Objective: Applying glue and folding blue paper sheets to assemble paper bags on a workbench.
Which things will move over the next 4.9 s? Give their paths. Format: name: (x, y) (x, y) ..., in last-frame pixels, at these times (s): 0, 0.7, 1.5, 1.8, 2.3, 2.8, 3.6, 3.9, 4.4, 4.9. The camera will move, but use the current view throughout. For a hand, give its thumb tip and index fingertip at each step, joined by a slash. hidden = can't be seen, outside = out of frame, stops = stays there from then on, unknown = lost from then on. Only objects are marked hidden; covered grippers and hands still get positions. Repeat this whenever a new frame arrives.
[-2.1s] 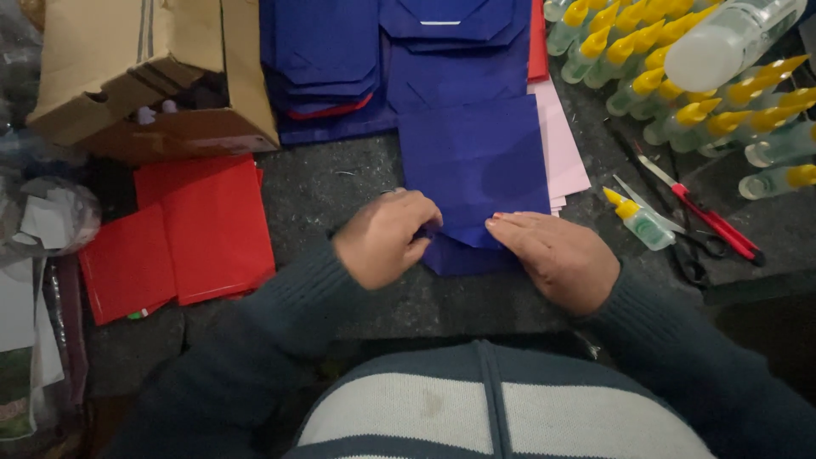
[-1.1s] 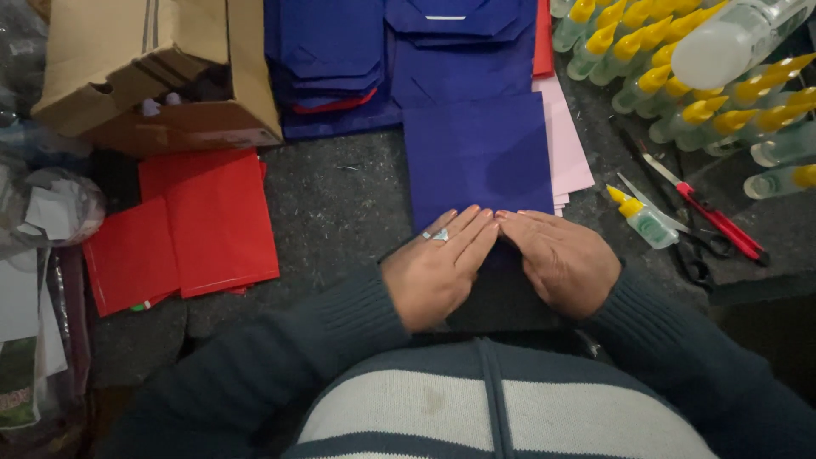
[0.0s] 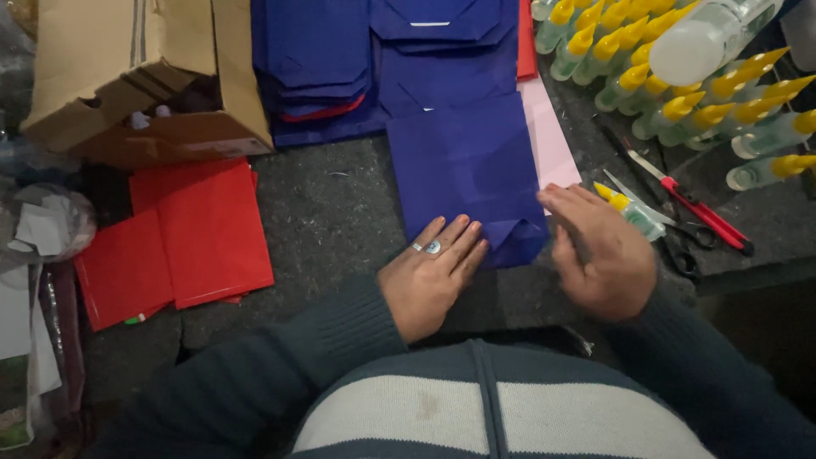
large blue paper bag: (465, 179) (464, 180) (467, 181) (467, 179) (467, 176) (466, 179) (466, 178) (470, 186) (494, 246) (451, 39)
left hand: (459, 280)/(479, 239) (464, 285)/(488, 245) (444, 288)/(453, 270) (431, 256)/(431, 233) (476, 308)/(465, 225) (447, 345)/(441, 246) (489, 332)/(476, 224) (478, 329)/(479, 227) (475, 322)/(475, 307) outside
right hand: (558, 234)/(547, 202) (554, 250)/(541, 224) (489, 303)/(509, 229) (497, 296)/(520, 228) (470, 325)/(485, 227) (476, 334)/(504, 224) (475, 309)/(497, 217) (477, 313)/(500, 224) (537, 272)/(556, 208) (584, 255)/(579, 200)

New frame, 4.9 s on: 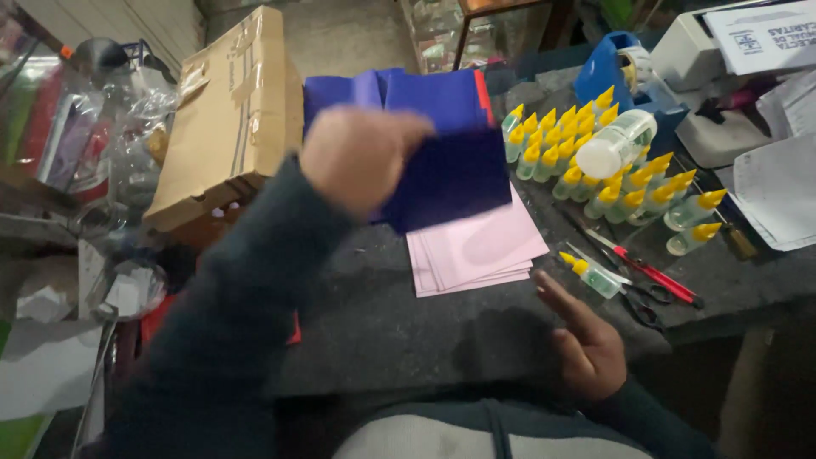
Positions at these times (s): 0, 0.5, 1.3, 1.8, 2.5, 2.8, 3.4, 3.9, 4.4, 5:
large blue paper bag: (440, 176) (439, 80) (441, 110) (443, 112) (451, 106) (463, 147) (482, 194) (498, 271) (490, 277) (489, 277)
stack of large blue paper bags: (440, 99) (440, 99) (440, 99) (520, 103) (562, 63) (590, 48) (546, 150) (483, 282) (453, 329) (451, 347)
left hand: (404, 141)/(429, 128) (430, 123)/(445, 110) (430, 157)/(445, 137) (437, 155)/(439, 148) (447, 128)/(448, 127) (458, 198)/(465, 177) (476, 246)/(482, 212) (448, 333)/(433, 256) (428, 288)/(431, 256) (427, 303)/(431, 269)
right hand: (561, 328)/(551, 283) (547, 334)/(537, 304) (542, 330)/(533, 311) (542, 329)/(532, 314) (541, 329)/(533, 318) (542, 328)/(536, 318) (566, 287)/(543, 274) (526, 285)/(515, 263) (522, 293)/(515, 273) (513, 298)/(507, 281)

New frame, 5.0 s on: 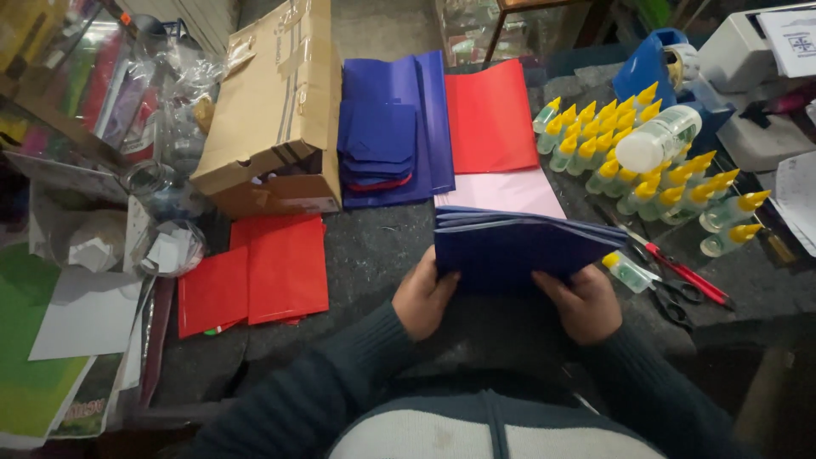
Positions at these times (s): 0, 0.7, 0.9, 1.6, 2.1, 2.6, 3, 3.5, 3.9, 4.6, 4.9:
large blue paper bag: (516, 255) (464, 244) (433, 255) (425, 260) (422, 258) (420, 261) (421, 258) (425, 256) (422, 256) (419, 260) (415, 258)
stack of large blue paper bags: (516, 250) (464, 247) (433, 257) (426, 263) (423, 260) (420, 264) (422, 261) (425, 259) (422, 258) (421, 262) (416, 261)
left hand: (454, 275)/(459, 243) (421, 275)/(422, 257) (397, 291)/(379, 265) (391, 293)/(365, 275) (451, 374)/(417, 289) (419, 394)/(414, 301) (422, 384)/(418, 295) (402, 306)/(357, 254) (371, 273)/(345, 238) (376, 275)/(372, 243) (373, 277)/(375, 244)
right hand: (538, 279)/(533, 262) (496, 274)/(504, 243) (470, 280)/(492, 231) (429, 350)/(419, 298) (427, 365)/(416, 296) (438, 393)/(428, 297) (456, 335)/(454, 276) (479, 285)/(489, 251) (473, 287)/(484, 252) (359, 170)/(361, 118) (365, 166)/(359, 122)

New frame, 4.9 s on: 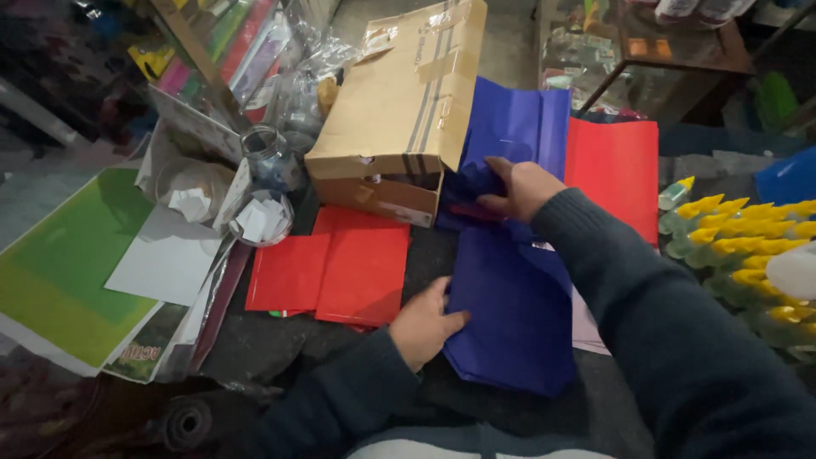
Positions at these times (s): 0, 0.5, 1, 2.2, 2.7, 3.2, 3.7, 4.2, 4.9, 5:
large blue paper bag: (510, 310) (512, 314) (542, 286) (542, 286) hidden hidden hidden hidden hidden hidden
bunch of medium blue paper bags: (485, 176) (531, 124) (498, 308) (512, 311) stops
left hand: (469, 317)/(475, 283) (466, 316)/(468, 279) (455, 280)/(474, 280) (524, 447)/(502, 327) (514, 380)/(480, 299) (511, 370)/(483, 300) (505, 364)/(480, 298) (502, 362)/(479, 296) stops
right hand: (483, 202)/(489, 159) (556, 148)/(553, 136) (517, 366)/(504, 316) (505, 415)/(515, 333) (512, 276)/(527, 223) (478, 193)/(490, 163) (471, 206)/(478, 168) (476, 208)/(473, 176) (481, 213)/(478, 181) (481, 210)/(476, 182)

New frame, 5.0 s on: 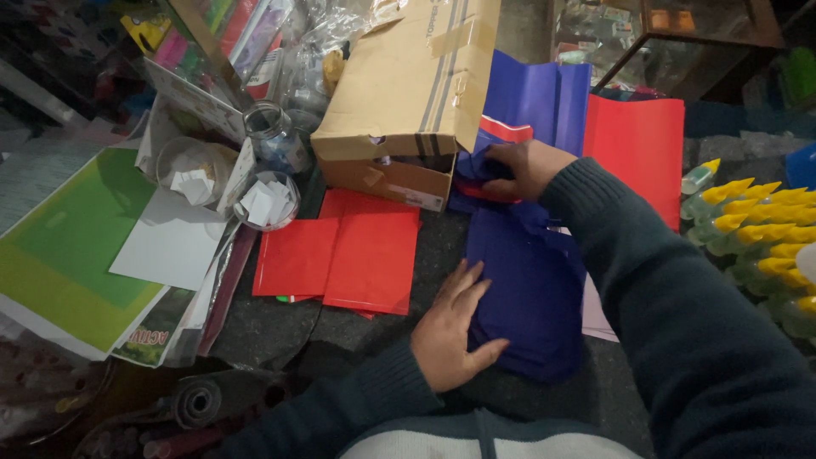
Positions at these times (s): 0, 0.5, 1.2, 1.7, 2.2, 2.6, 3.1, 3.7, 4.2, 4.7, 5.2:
stack of large blue paper bags: (525, 300) (525, 300) (525, 300) (540, 307) (536, 315) (539, 313) (542, 309) (542, 310) (536, 307) stops
bunch of medium blue paper bags: (522, 293) (522, 293) (522, 293) (534, 301) (530, 323) (529, 332) (533, 333) (535, 334) (530, 331) stops
bunch of small blue paper bags: (482, 161) (486, 146) (524, 302) (520, 306) (534, 290) (530, 299) (533, 297) stops
single small blue paper bag: hidden hidden (502, 144) (502, 144) (502, 144) (504, 141) (504, 147) (496, 161) (498, 167) (521, 163) (543, 147)
left hand: (504, 348)/(484, 280) (499, 338)/(482, 272) (475, 308)/(462, 264) (485, 288)/(487, 282) (510, 310)/(516, 273) (509, 305)/(511, 266) (510, 302)/(511, 266) (509, 300)/(510, 265) (505, 297)/(503, 261) stops
right hand: (490, 190)/(486, 160) (496, 186)/(482, 158) (536, 347)/(522, 304) (513, 367)/(522, 311) (548, 260)/(549, 232) (502, 159)/(525, 118) (501, 164)/(523, 131) (497, 174)/(517, 145) (497, 184)/(528, 167) (523, 172)/(547, 150) (557, 138)/(572, 124)

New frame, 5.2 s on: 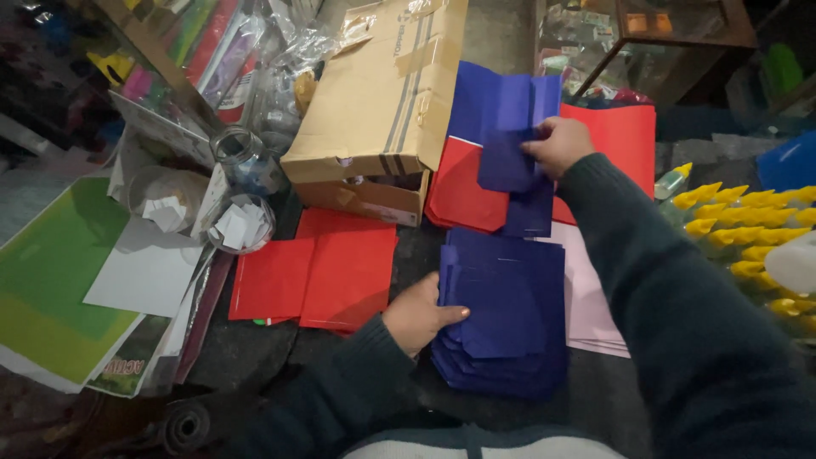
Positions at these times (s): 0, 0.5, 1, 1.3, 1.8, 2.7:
stack of large blue paper bags: (504, 321) (504, 324) (502, 342) (507, 345) (507, 341) (504, 336)
bunch of medium blue paper bags: (495, 349) (495, 357) (491, 374) (492, 376) (491, 373) (486, 370)
bunch of small blue paper bags: (495, 310) (494, 317) (493, 333) (494, 336) (494, 332) (491, 328)
single small blue paper bag: (509, 161) (497, 297) (497, 308) (496, 313) (496, 309) (496, 306)
left hand: (467, 313)/(470, 278) (434, 316)/(445, 288) (466, 323)/(465, 288) (470, 326)/(470, 286) (470, 322)/(473, 284) (465, 318)/(474, 281)
right hand: (523, 151)/(537, 136) (515, 281)/(516, 263) (487, 234)/(487, 191) (479, 238)/(475, 185) (484, 234)/(478, 188) (488, 225)/(475, 184)

